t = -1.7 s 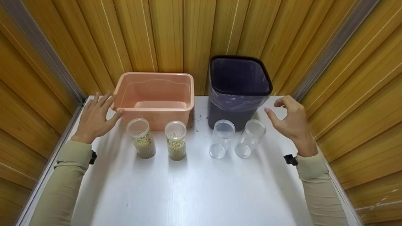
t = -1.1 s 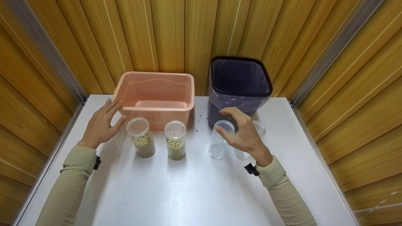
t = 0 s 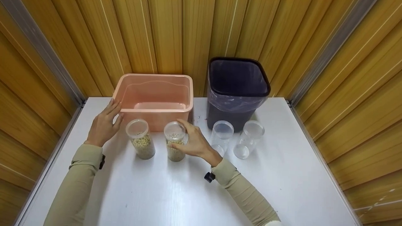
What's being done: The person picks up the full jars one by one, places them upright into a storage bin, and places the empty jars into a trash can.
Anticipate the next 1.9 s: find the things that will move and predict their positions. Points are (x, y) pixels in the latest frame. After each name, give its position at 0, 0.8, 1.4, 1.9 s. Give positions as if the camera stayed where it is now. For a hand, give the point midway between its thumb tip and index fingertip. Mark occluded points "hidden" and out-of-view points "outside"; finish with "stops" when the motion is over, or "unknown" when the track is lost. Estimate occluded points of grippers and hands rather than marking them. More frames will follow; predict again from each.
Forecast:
clear jar filled with beans: (175, 142) (174, 135) (171, 117) (170, 100)
right hand: (176, 134) (173, 126) (170, 106) (170, 86)

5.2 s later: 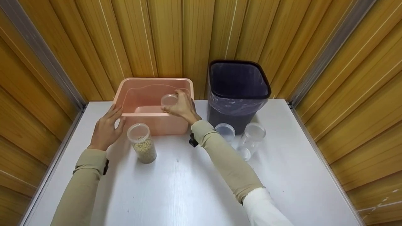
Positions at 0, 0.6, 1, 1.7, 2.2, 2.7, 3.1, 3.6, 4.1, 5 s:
clear jar filled with beans: (142, 144) (142, 144) (142, 144) (142, 143) (142, 143) (143, 141) (142, 136) (139, 119) (133, 101) hidden
right hand: (171, 101) (163, 105) (151, 122) (138, 136) (138, 135) (137, 132) (137, 127) (134, 106) (126, 85) unknown

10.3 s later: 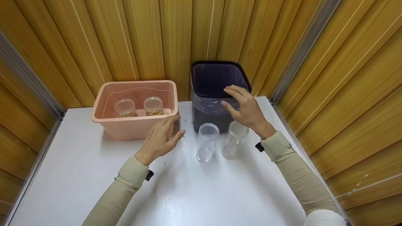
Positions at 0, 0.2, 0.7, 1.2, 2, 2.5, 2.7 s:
empty clear plastic jar: (207, 143) (207, 143) (207, 143) (207, 142) (208, 138) (207, 126) (207, 122)
left hand: (185, 126) (193, 127) (205, 130) (212, 133) (216, 129) (215, 118) (214, 113)
right hand: (227, 99) (234, 98) (242, 98) stops

